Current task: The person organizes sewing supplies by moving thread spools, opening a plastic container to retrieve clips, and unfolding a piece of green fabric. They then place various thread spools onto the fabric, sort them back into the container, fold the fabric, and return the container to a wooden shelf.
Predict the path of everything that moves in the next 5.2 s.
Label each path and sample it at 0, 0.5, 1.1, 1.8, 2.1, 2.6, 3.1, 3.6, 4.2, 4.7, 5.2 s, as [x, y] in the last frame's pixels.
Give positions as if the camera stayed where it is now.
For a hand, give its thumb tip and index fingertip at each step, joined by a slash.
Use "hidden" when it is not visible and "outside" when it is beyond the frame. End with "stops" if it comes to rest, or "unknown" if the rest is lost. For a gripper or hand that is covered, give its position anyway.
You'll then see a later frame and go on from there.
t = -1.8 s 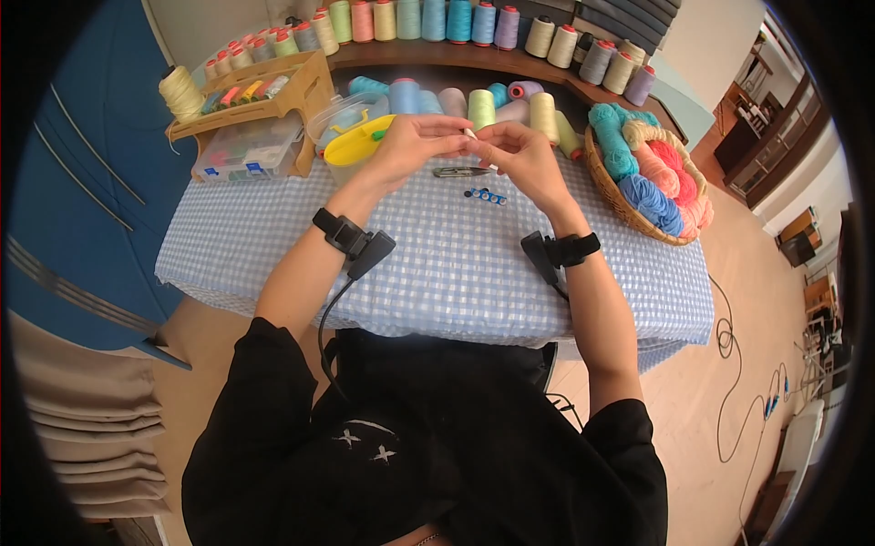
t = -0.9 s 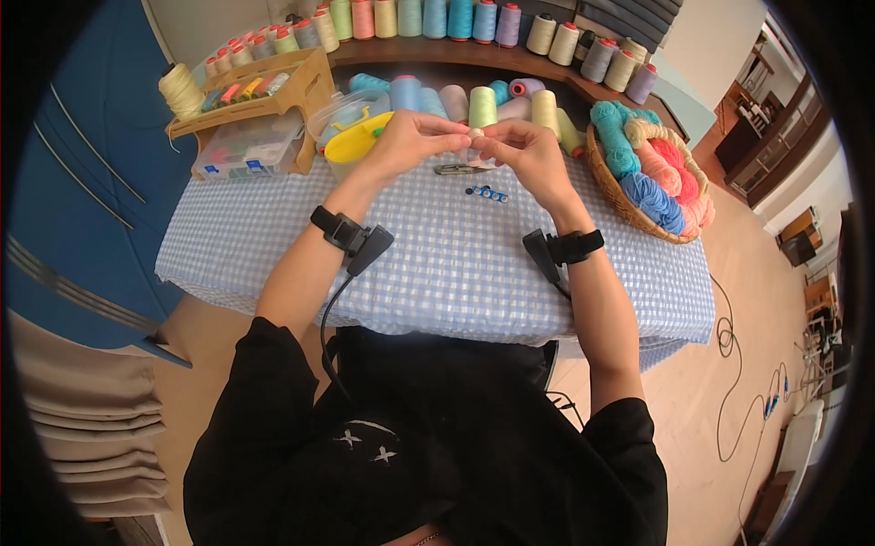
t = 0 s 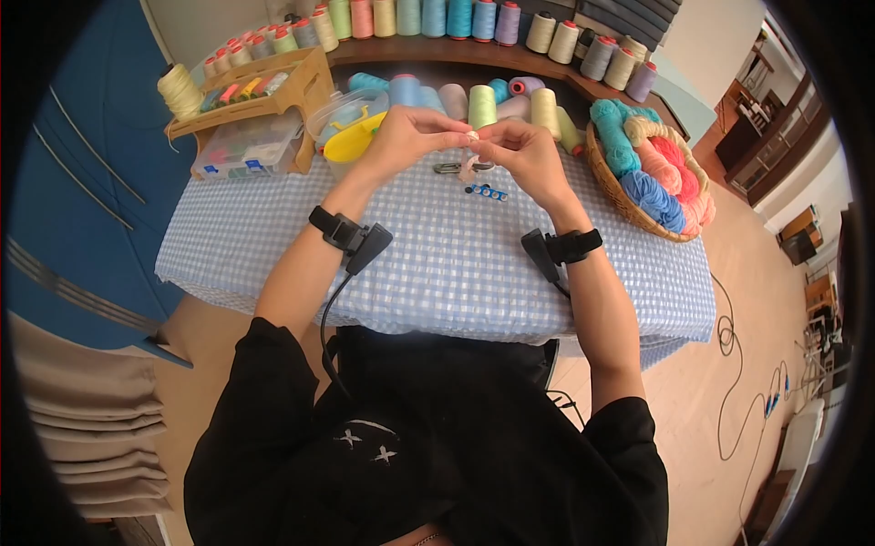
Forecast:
thin pink ribbon: [468, 168] [466, 167] [466, 168] [488, 151] [477, 147] [469, 149] [467, 123] [439, 171] [460, 177] [467, 147] [495, 161]
small pale button: [472, 136] [473, 137] [466, 122] [468, 144] [474, 157] [473, 141] [486, 129] [487, 128] [472, 137] [465, 125] [468, 153]
left hand: [462, 139]/[467, 125] [459, 142]/[466, 130] [458, 128]/[461, 118] [463, 147]/[464, 140] [467, 159]/[471, 137] [466, 152]/[472, 137] [450, 122]/[455, 121] [454, 122]/[457, 118] [460, 141]/[461, 136] [454, 127]/[456, 125] [461, 152]/[464, 138]
right hand: [474, 145]/[474, 139] [476, 143]/[473, 138] [473, 146]/[475, 109] [483, 136]/[484, 127] [475, 141]/[479, 133] [473, 144]/[479, 146] [488, 131]/[492, 130] [489, 129]/[493, 127] [476, 141]/[479, 137] [468, 150]/[463, 134] [491, 126]/[488, 123]

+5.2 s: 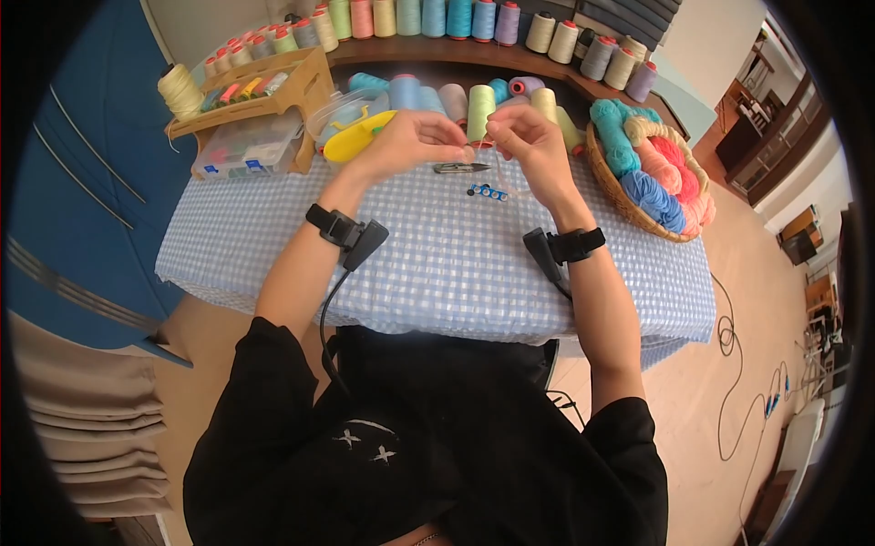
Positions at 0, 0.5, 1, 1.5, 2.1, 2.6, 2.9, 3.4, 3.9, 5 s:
thin pink ribbon: [495, 161] [465, 153] [454, 175] [448, 171] [485, 161] [426, 167] [429, 168] [467, 126] [470, 149] [473, 141]
small pale button: [468, 153] [459, 148] [469, 140] [471, 135] [490, 117] [468, 134] [470, 135] hidden hidden hidden
left hand: [461, 152]/[463, 138] [467, 166]/[481, 120] [460, 140]/[467, 127] [458, 136]/[463, 127] [452, 163]/[455, 156] [457, 134]/[461, 127] [455, 138]/[461, 130] [448, 124]/[447, 117] [465, 164]/[470, 133] [462, 146]/[471, 114]
right hand: [491, 126]/[488, 123] [464, 149]/[466, 140] [470, 145]/[468, 139] [476, 137]/[477, 130] [494, 120]/[497, 115] [475, 140]/[474, 132] [474, 139]/[475, 128] [495, 130]/[491, 114] [472, 142]/[474, 135] [467, 146]/[486, 114]

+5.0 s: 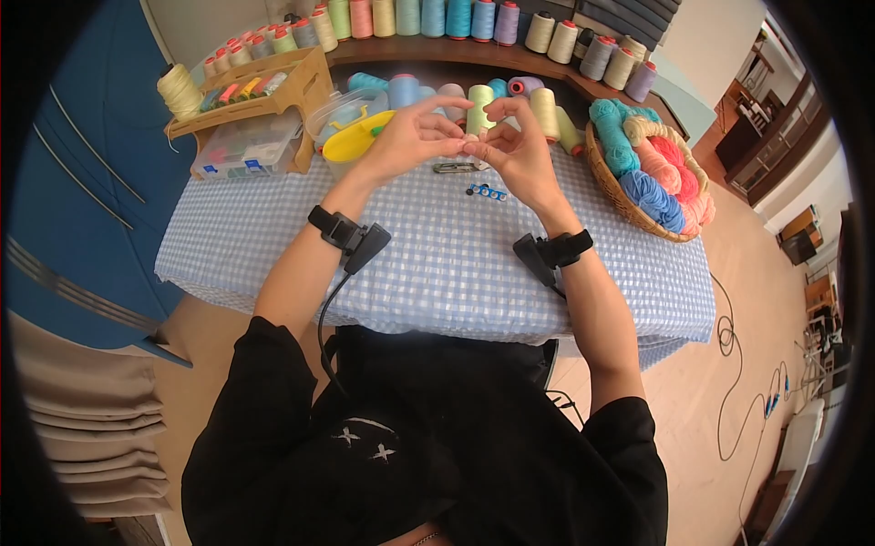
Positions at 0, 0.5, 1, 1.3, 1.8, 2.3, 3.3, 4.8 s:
thin pink ribbon: [472, 141] [470, 158] [469, 148] [461, 158] [467, 144] [470, 136] [470, 147] [431, 116]
small pale button: hidden hidden hidden hidden hidden hidden [474, 150] [467, 133]
left hand: [461, 145]/[470, 114] [457, 153]/[477, 129] [453, 173]/[464, 169] [453, 154]/[454, 152] [455, 152]/[458, 145] [460, 142]/[461, 137] [462, 152]/[465, 125] [457, 129]/[455, 123]
right hand: [466, 146]/[485, 113] [458, 166]/[482, 135] [452, 185]/[464, 134] [458, 174]/[467, 134] [471, 147]/[485, 125] [471, 142]/[484, 130] [482, 136]/[473, 125] [472, 134]/[479, 124]

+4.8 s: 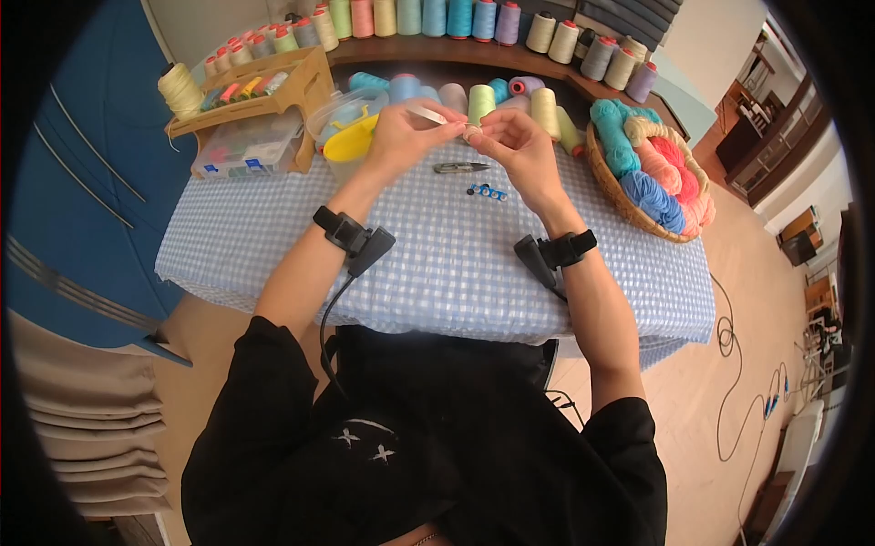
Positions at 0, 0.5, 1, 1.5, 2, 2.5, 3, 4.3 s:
thin pink ribbon: [432, 116] [433, 121] [463, 129] [468, 135] [470, 158] [475, 128] [479, 144] [470, 132]
left hand: [458, 129]/[456, 123] [457, 138]/[456, 130] [459, 133]/[462, 127] [459, 139]/[460, 131] [457, 138]/[459, 132] [446, 125]/[447, 121] [462, 158]/[465, 140] [456, 131]/[456, 122]
right hand: [473, 135]/[480, 124] [482, 130]/[488, 121] [474, 138]/[475, 131] [472, 140]/[474, 135] [471, 141]/[474, 133] [492, 127]/[490, 120] [476, 135]/[473, 129] [475, 133]/[482, 130]

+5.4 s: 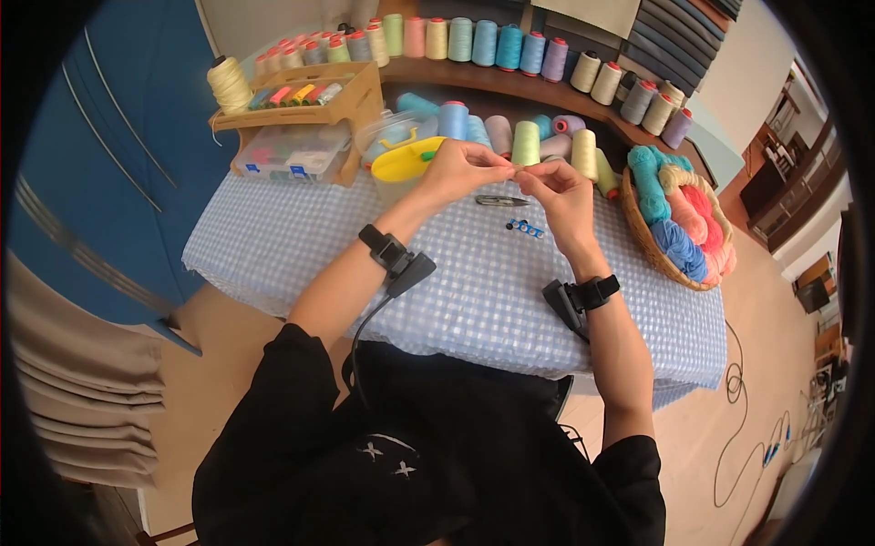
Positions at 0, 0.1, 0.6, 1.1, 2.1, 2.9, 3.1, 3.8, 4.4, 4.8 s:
thin pink ribbon: [517, 171] [518, 169] [517, 167] [514, 169] [518, 167] [515, 168] [517, 182] [508, 207] [505, 210] [552, 170]
left hand: [508, 173]/[508, 167] [508, 172]/[509, 166] [506, 168]/[510, 165] [506, 173]/[505, 166] [506, 166]/[508, 166] [503, 166]/[505, 164] [459, 134]/[454, 133] [406, 153]/[397, 147] [403, 153]/[401, 148] [443, 133]/[441, 132]
right hand: [522, 176]/[525, 171] [523, 175]/[525, 171] [521, 173]/[525, 170] [521, 172]/[524, 171] [526, 170]/[528, 168] [523, 172]/[524, 171] [520, 173]/[517, 175] [504, 190]/[503, 195] [500, 195]/[499, 200] [561, 155]/[555, 162]

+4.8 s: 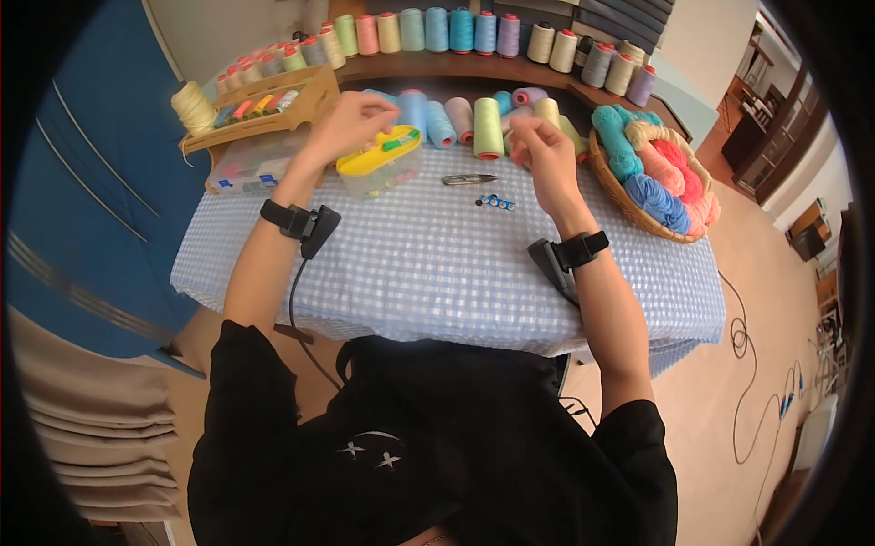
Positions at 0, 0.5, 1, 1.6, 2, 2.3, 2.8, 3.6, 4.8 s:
thin pink ribbon: [509, 139] [527, 137] [515, 141] [511, 140] [511, 140] [510, 141] [510, 145] stops
blue beaded clip: [498, 202] [498, 202] [499, 206] [495, 197] [503, 170] [414, 111] hidden hidden hidden
left hand: [396, 120]/[395, 119] [484, 195]/[493, 180] [483, 208]/[490, 193] [482, 204]/[482, 190] [485, 176]/[488, 163] [402, 119]/[401, 106] [384, 137]/[381, 120] [391, 130]/[398, 118] [487, 197]/[494, 192]

